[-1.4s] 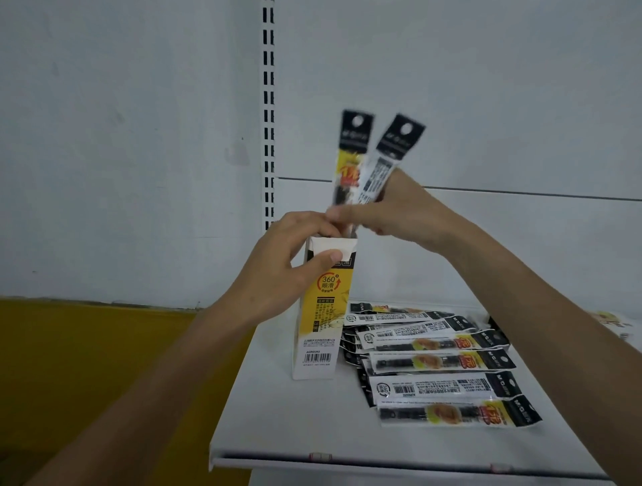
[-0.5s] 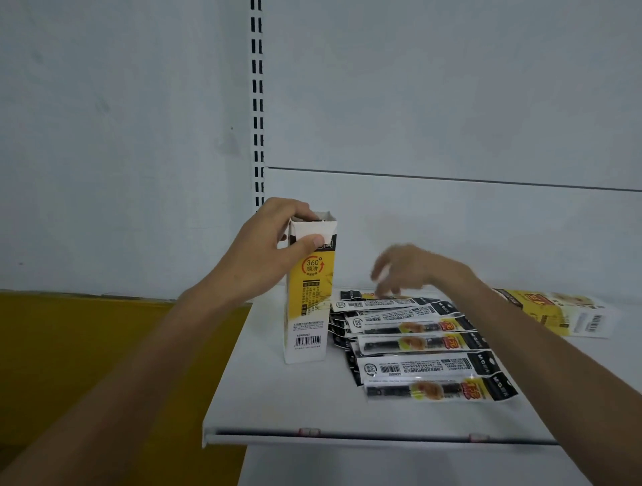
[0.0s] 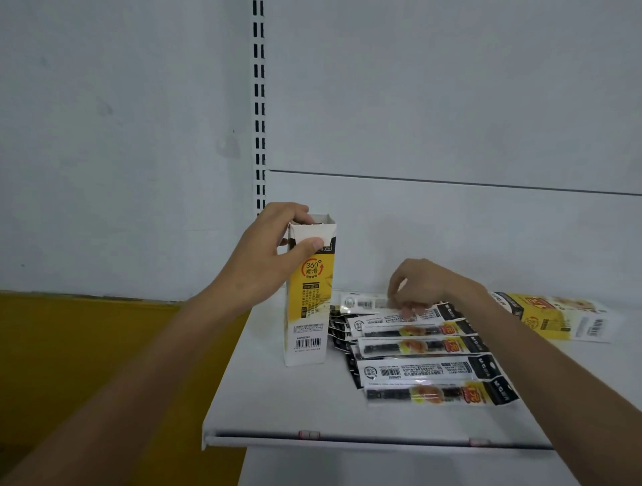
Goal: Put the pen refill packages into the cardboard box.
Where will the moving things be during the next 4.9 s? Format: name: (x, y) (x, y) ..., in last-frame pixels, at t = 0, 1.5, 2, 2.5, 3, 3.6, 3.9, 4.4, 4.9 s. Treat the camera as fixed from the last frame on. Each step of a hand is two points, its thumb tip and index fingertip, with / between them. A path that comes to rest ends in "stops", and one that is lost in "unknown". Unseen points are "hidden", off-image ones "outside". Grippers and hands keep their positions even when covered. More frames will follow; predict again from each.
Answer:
pair of pen refill packages: (386, 304) (392, 210) (360, 141) (309, 213) hidden hidden hidden hidden hidden
pair of pen refill packages: hidden hidden hidden hidden (387, 305) (382, 271) (386, 192) (343, 113) (298, 199)
left hand: (320, 235)/(320, 226) (323, 239)/(323, 233) (324, 239)/(326, 228) (330, 238)/(329, 226) (320, 236)/(322, 216) (321, 236)/(322, 211) (321, 236)/(318, 209) (325, 239)/(327, 229) (328, 238)/(329, 232)
right hand: (390, 305)/(390, 305) (369, 211)/(370, 229) (336, 144)/(337, 175) (317, 212)/(315, 218) (373, 281)/(366, 276) (379, 277)/(384, 289) (383, 200)/(376, 207) (333, 124)/(331, 111) (307, 182)/(304, 179)

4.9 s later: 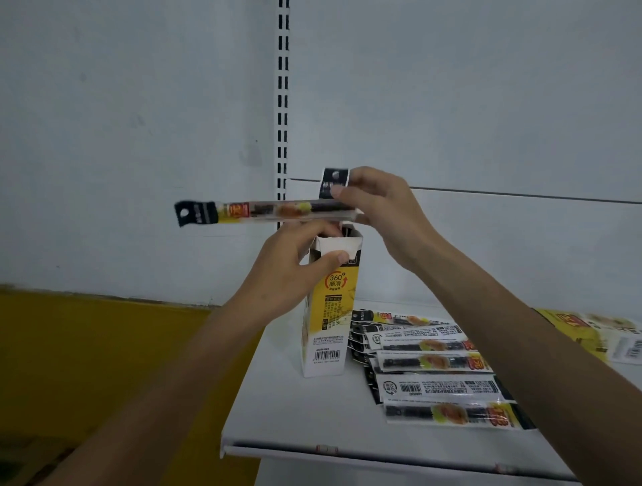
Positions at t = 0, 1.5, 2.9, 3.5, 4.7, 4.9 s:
yellow and white cardboard box: (332, 304) (337, 303) (365, 302) (354, 312) (350, 317) (352, 320)
pair of pen refill packages: (321, 210) (339, 224) hidden hidden hidden hidden
pair of pen refill packages: hidden (429, 334) (439, 335) (466, 261) (414, 169) (392, 221)
left hand: (349, 250)/(351, 244) (353, 247)/(353, 237) (383, 242)/(376, 231) (370, 252)/(361, 228) (365, 255)/(366, 250) (365, 255)/(366, 247)
right hand: (329, 193)/(326, 190) (340, 226)/(337, 233) (436, 329)/(425, 321) (438, 241)/(434, 239) (365, 179)/(363, 181) (352, 202)/(350, 194)

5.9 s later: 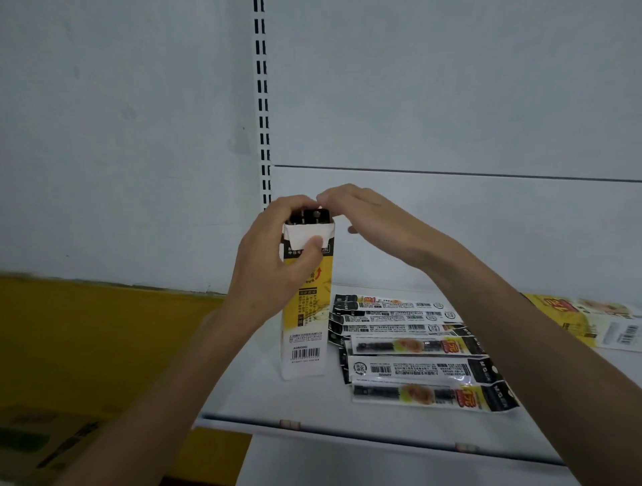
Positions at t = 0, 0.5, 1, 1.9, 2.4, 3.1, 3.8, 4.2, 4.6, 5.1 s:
pair of pen refill packages: (388, 303) (390, 300) (389, 273) (331, 134) (326, 185) (320, 210) hidden hidden hidden hidden
pair of pen refill packages: hidden hidden hidden (399, 300) (399, 300) (399, 300) (399, 300) (397, 300) (403, 285) (400, 290)
left hand: (318, 233)/(319, 200) (315, 236)/(318, 206) (317, 237)/(308, 235) (326, 243)/(326, 228) (331, 245)/(322, 229) (337, 244)/(307, 186) (318, 243)/(324, 212) (319, 243)/(313, 228) (321, 245)/(315, 228) (323, 242)/(325, 202)
right hand: (319, 193)/(306, 202) (385, 305)/(376, 288) (385, 273)/(389, 271) (312, 153)/(321, 137) (312, 205)/(318, 191) (319, 209)/(310, 218) (366, 214)/(359, 213) (392, 305)/(391, 291) (398, 291)/(399, 295) (389, 297)/(395, 298)

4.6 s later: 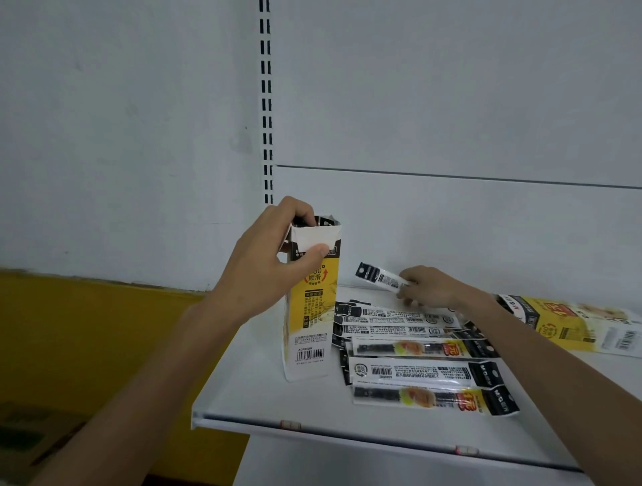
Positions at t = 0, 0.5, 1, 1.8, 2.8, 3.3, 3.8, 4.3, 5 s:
pair of pen refill packages: (403, 287) (401, 292) (404, 247) (336, 143) (319, 201) (316, 209) (316, 209) (316, 209) hidden
pair of pen refill packages: hidden hidden hidden hidden hidden (397, 320) (391, 304) (389, 307) (388, 301)
left hand: (324, 246)/(319, 229) (326, 243)/(330, 203) (325, 244)/(321, 226) (323, 241)/(320, 224) (322, 238)/(313, 216) (311, 236)/(299, 211) (320, 243)/(311, 188) (319, 231)/(324, 181) (313, 238)/(313, 220)
right hand: (398, 293)/(399, 297) (390, 299)/(395, 300) (387, 248)/(398, 254) (312, 157)/(325, 151) (317, 204)/(346, 223) (347, 207)/(342, 190) (382, 305)/(384, 309) (375, 310)/(392, 315) (377, 307)/(395, 306)

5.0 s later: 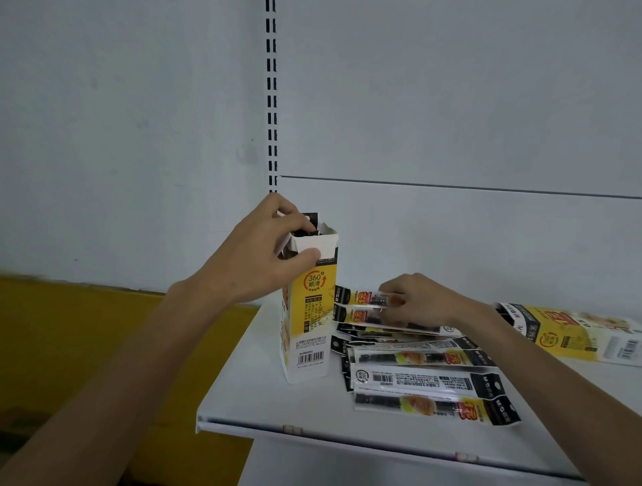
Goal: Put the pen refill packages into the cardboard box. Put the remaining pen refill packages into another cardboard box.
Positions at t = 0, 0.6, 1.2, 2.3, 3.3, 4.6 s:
yellow and white cardboard box: (309, 306) (312, 306) (314, 304) (317, 302) (314, 304) (598, 365)
pair of pen refill packages: (389, 309) (392, 215) (381, 112) (324, 195) (315, 222) hidden
left hand: (316, 247)/(316, 229) (320, 249)/(318, 222) (323, 250)/(329, 228) (325, 249)/(313, 192) (326, 253)/(304, 212) (573, 389)/(525, 323)
right hand: (378, 315)/(397, 314) (379, 215)/(373, 229) (352, 127)/(355, 139) (324, 199)/(321, 196) (320, 193)/(328, 228) outside

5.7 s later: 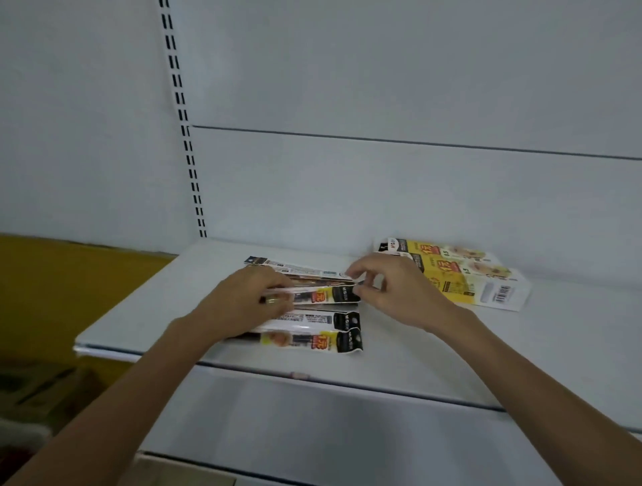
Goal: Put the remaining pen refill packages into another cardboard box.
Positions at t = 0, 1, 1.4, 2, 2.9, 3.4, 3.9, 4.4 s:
bunch of pen refill packages: (301, 296) (256, 287) (238, 274) (254, 239) outside outside outside outside
bunch of pen refill packages: (296, 331) (303, 312) (333, 299) (371, 279) outside hidden hidden outside
left hand: (295, 299)/(296, 283) (271, 293)/(264, 286) (258, 268)/(256, 270) (276, 254)/(266, 259) outside outside outside outside
right hand: (353, 284)/(342, 273) (324, 282)/(309, 287) (321, 280)/(326, 235) (368, 259)/(369, 254) outside unknown

